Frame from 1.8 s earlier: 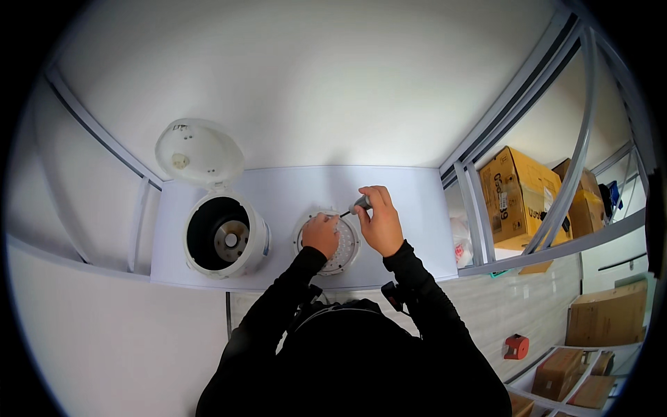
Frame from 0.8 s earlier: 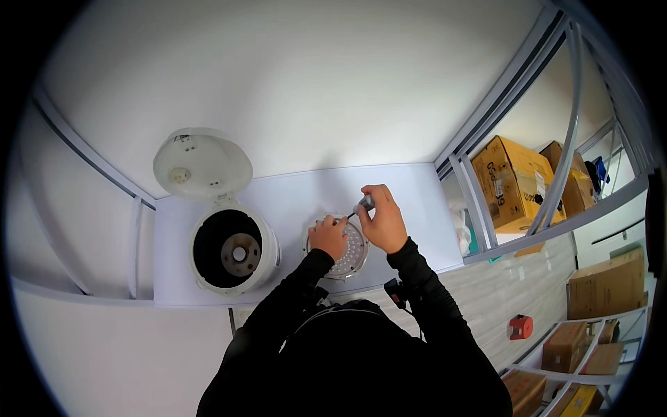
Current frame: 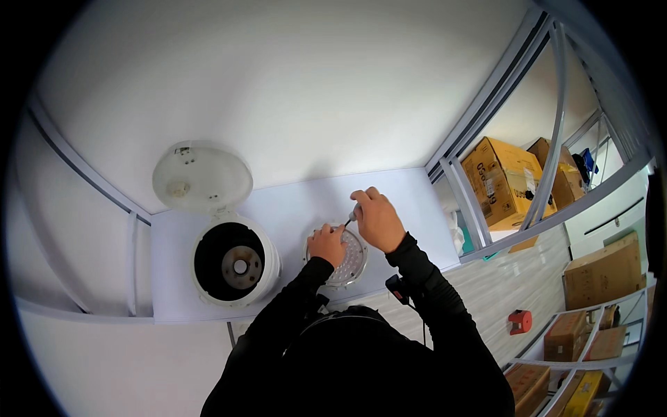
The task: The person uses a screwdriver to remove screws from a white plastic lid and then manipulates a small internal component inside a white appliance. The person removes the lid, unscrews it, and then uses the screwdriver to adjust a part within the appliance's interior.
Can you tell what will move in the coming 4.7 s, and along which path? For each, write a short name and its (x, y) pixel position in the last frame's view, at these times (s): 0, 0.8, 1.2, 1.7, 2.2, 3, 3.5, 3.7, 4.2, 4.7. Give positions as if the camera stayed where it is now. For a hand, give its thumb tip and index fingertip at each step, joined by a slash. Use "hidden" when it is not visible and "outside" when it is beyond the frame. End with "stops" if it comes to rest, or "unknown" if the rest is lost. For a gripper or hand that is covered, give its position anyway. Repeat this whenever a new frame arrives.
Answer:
grey-handled screwdriver: (354, 215) (350, 209) (350, 209) (352, 209) (353, 207) (353, 207) (357, 201) (359, 200) (364, 199) (373, 200)
left hand: (344, 246)/(342, 228) (341, 245)/(339, 227) (340, 244)/(339, 228) (339, 239)/(340, 228) (341, 237)/(339, 227) (342, 227)/(338, 225) stops
right hand: (357, 211)/(358, 193) (350, 204)/(352, 193) (354, 209)/(354, 198) (355, 208)/(354, 195) (354, 203)/(351, 194) (358, 208)/(351, 196) (360, 201)/(354, 188) (362, 200)/(357, 187) (368, 199)/(365, 185) (379, 200)/(378, 185)

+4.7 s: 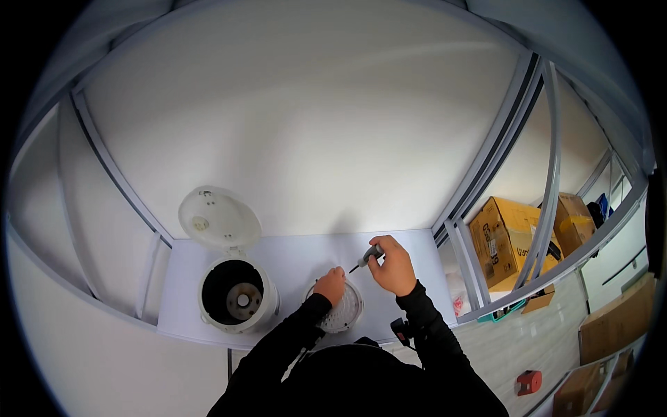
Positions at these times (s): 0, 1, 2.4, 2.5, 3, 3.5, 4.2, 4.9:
grey-handled screwdriver: (368, 257) (380, 279) (330, 270) (329, 269) (327, 269) (319, 262) (311, 265) (315, 271)
left hand: (344, 277)/(340, 276) (343, 287)/(342, 280) (315, 292)/(317, 281) stops
right hand: (374, 257)/(373, 244) (385, 280)/(388, 267) (331, 272)/(335, 261) (330, 272)/(334, 260) (327, 272)/(331, 260) (313, 265)/(325, 255) (307, 268)/(312, 255) (321, 264)/(316, 255)

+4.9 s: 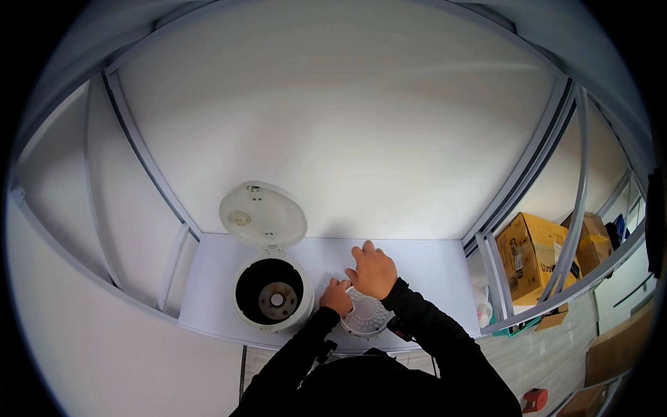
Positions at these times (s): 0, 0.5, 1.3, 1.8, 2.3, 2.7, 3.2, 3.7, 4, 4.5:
grey-handled screwdriver: (354, 274) (353, 270) (356, 270) (354, 270) (358, 269) (359, 268) (368, 265) (382, 262) (382, 269) (389, 264)
right hand: (360, 267)/(356, 258) (350, 270)/(351, 259) (351, 268)/(356, 259) (357, 269)/(356, 261) (359, 270)/(359, 260) (361, 270)/(358, 260) (370, 263)/(369, 255) (387, 258)/(388, 250) (382, 268)/(385, 262) (395, 263)/(401, 263)

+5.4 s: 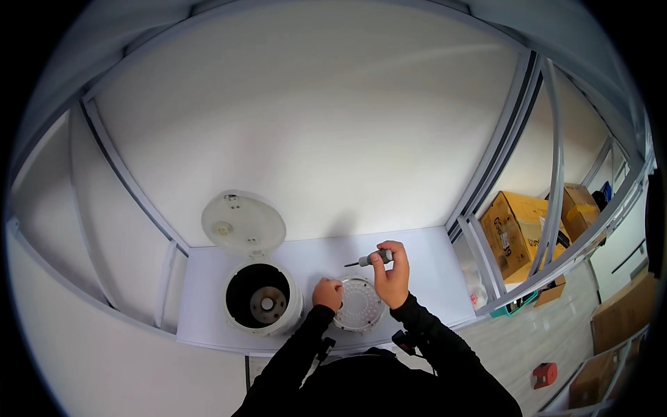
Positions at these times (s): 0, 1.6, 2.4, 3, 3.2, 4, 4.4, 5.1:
grey-handled screwdriver: (371, 259) (358, 297) (340, 296) (338, 294) (338, 294) (335, 292) (328, 292) (327, 293)
left hand: (341, 287)/(340, 286) (334, 313)/(322, 301) (338, 316)/(327, 302) stops
right hand: (374, 255)/(380, 248) (359, 300)/(366, 288) (338, 298)/(343, 286) (336, 297)/(340, 284) (336, 296)/(339, 283) (335, 295)/(334, 283) (329, 292)/(323, 283) (327, 294)/(324, 281)

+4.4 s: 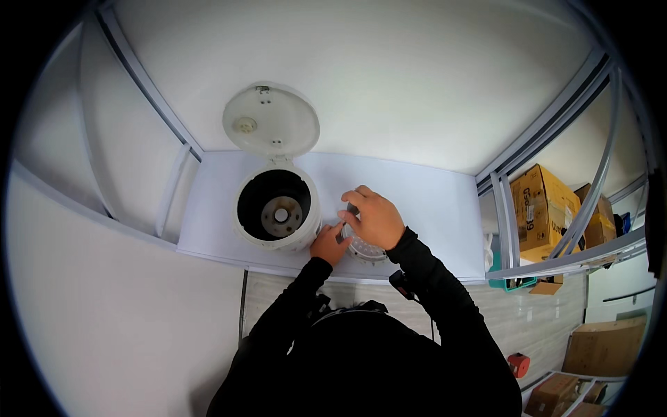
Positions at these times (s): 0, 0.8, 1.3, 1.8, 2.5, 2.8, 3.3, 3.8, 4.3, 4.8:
grey-handled screwdriver: (351, 212) (350, 212) (352, 209) (351, 209) (347, 204) (349, 205) (354, 206) (352, 205) (359, 201) (371, 202)
left hand: (351, 240)/(342, 223) (351, 241)/(343, 224) (351, 239)/(343, 222) (345, 226)/(341, 222) stops
right hand: (352, 212)/(348, 201) (349, 214)/(349, 199) (352, 212)/(351, 199) (352, 207)/(350, 195) (347, 205)/(346, 191) (349, 206)/(348, 192) (357, 207)/(352, 194) (352, 208)/(351, 193) (357, 203)/(359, 189) (372, 203)/(375, 189)

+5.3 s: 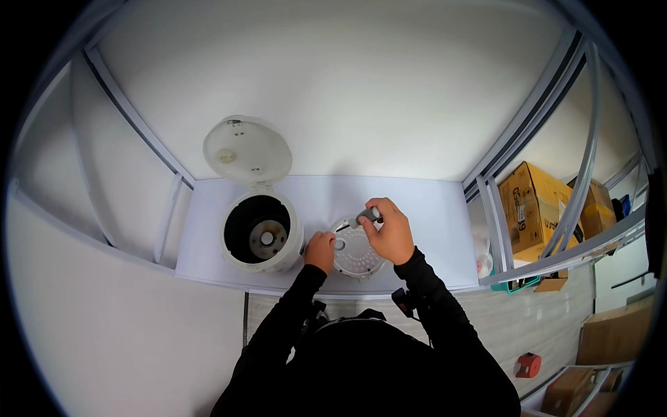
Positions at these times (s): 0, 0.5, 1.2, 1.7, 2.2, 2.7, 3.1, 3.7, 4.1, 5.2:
grey-handled screwdriver: (364, 218) (366, 218) (364, 220) (360, 240) (361, 254) (360, 256) (353, 259) (350, 259) (347, 261) (344, 265)
left hand: (332, 240)/(332, 238) (335, 238)/(334, 237) (336, 239)/(334, 235) (336, 265)/(334, 259) (340, 272)/(337, 267) stops
right hand: (363, 219)/(368, 206) (365, 220)/(371, 208) (362, 223)/(367, 210) (355, 243)/(361, 229) (356, 258)/(360, 245) (355, 262)/(358, 247) (352, 263)/(349, 250) (344, 263)/(347, 248) (345, 265)/(343, 251) (342, 267)/(340, 254)

